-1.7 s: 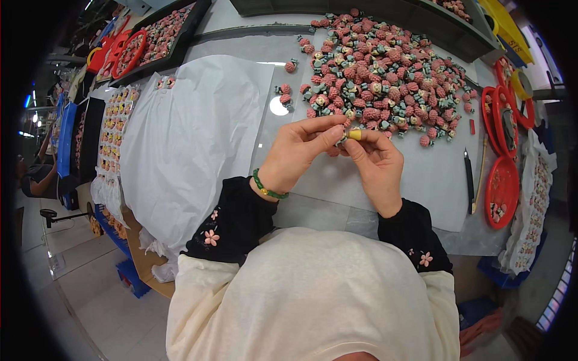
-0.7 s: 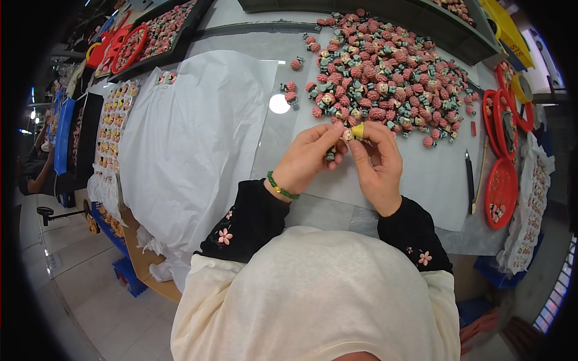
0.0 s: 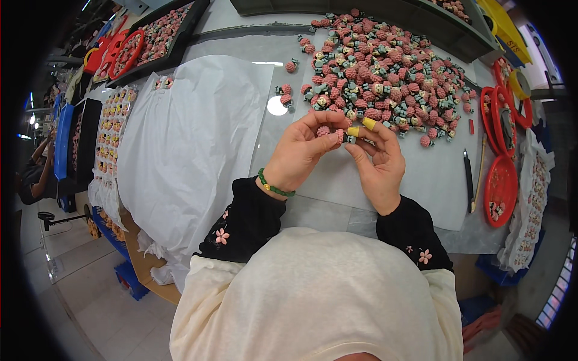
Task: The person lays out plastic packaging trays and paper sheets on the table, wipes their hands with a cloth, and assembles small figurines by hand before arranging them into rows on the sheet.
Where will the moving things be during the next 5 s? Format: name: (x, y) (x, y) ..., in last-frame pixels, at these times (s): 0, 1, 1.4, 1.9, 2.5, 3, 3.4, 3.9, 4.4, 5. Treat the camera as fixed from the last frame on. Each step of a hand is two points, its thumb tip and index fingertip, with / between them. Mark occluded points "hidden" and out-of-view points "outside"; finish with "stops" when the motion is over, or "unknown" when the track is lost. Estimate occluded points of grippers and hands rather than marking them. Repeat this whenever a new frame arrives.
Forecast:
small pink and teal figurine: (343, 137) (351, 132) (353, 136) (370, 137) stops
black craft knife: (469, 180) (469, 180) (469, 180) (448, 145) (399, 159) stops
left hand: (338, 135)/(343, 118) (341, 128)/(351, 122) (349, 131)/(359, 125) (366, 135)/(372, 124) (364, 138)/(369, 124) (365, 140)/(370, 125) (365, 139)/(370, 125) (364, 140)/(370, 126) stops
right hand: (351, 147)/(366, 121) (368, 142)/(376, 120) (447, 151)/(454, 141) (450, 147)/(453, 131) (380, 144)/(388, 135) (378, 144)/(386, 137) stops

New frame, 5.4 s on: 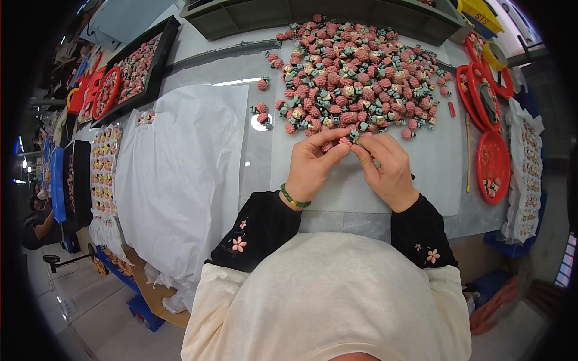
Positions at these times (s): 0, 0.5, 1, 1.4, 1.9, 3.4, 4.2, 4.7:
small pink and teal figurine: (346, 142) (359, 146) (347, 134) (332, 138) (330, 142) (338, 138) stops
black craft knife: (377, 160) (384, 152) (388, 138) (381, 151) hidden (370, 165) stops
left hand: (345, 149)/(346, 132) (357, 165)/(364, 137) (343, 140)/(348, 125) (329, 139)/(337, 122) (328, 143)/(334, 126) (335, 141)/(339, 125) stops
right hand: (358, 149)/(361, 142) (365, 150)/(367, 135) (376, 134)/(382, 113) (368, 145)/(373, 120) (365, 148)/(382, 114) (352, 155)/(350, 131) stops

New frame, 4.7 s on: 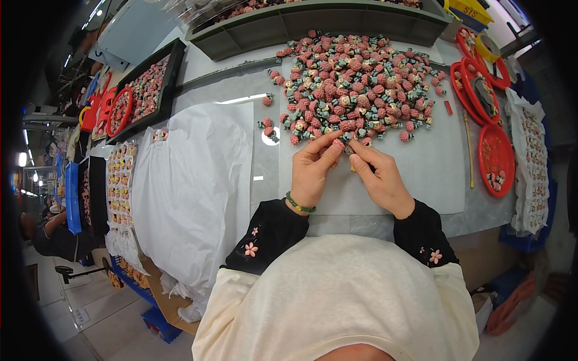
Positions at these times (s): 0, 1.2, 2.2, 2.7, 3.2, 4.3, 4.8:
right hand: (353, 158)/(350, 137) (358, 151)/(355, 145) (353, 155)/(359, 152) (354, 155)/(360, 152) (354, 154)/(359, 151) (358, 155)/(356, 137) (358, 155)/(353, 139)

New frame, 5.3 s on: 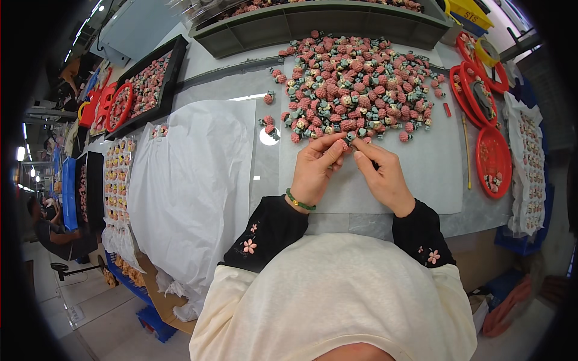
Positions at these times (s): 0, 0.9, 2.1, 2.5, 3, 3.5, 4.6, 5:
black craft knife: (374, 164) (400, 139) (381, 150) (380, 151) (380, 152) (380, 156) (379, 158) (379, 161)
left hand: (339, 144)/(344, 134) (335, 140)/(345, 130) (347, 150)/(354, 131) (349, 153)/(355, 131) (351, 156)/(356, 132) (352, 156)/(357, 133) (348, 152)/(356, 132) unknown
right hand: (358, 155)/(354, 140) (378, 138)/(384, 122) (361, 147)/(364, 137) (360, 151)/(364, 140) stops

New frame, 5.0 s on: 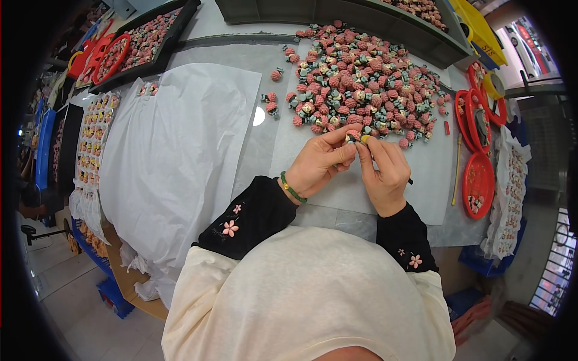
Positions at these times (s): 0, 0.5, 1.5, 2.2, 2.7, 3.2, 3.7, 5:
black craft knife: (380, 162) (380, 161) (380, 161) (384, 165) (390, 161) (390, 161) (389, 161) (401, 159)

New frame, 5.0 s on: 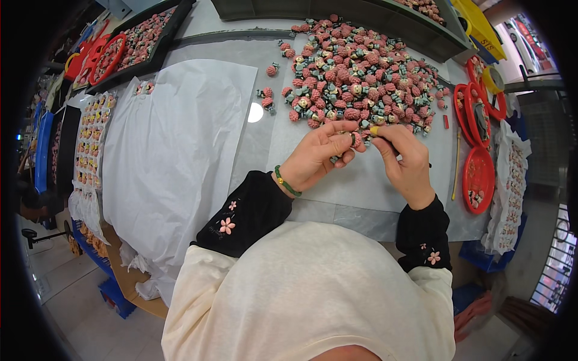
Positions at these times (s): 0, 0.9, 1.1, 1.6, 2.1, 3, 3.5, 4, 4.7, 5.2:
black craft knife: (399, 153) (399, 147) (399, 148) (399, 148) (398, 149) (392, 141) (439, 159) (441, 167) stops
thin wooden-handled brush: (456, 164) (456, 164) (456, 164) (456, 164) (456, 164) (456, 164) (456, 164) (456, 164) (458, 141) (468, 143)
left hand: (347, 133)/(362, 130) (348, 131)/(364, 138) (348, 132)/(364, 139) (348, 132)/(361, 141) (347, 132)/(360, 139) (353, 137)/(364, 141) (353, 145)/(360, 123) (348, 147)/(351, 128) (339, 133)/(351, 124) (344, 134)/(357, 126)
right hand: (379, 138)/(381, 127) (367, 150)/(373, 135) (366, 151)/(373, 137) unknown

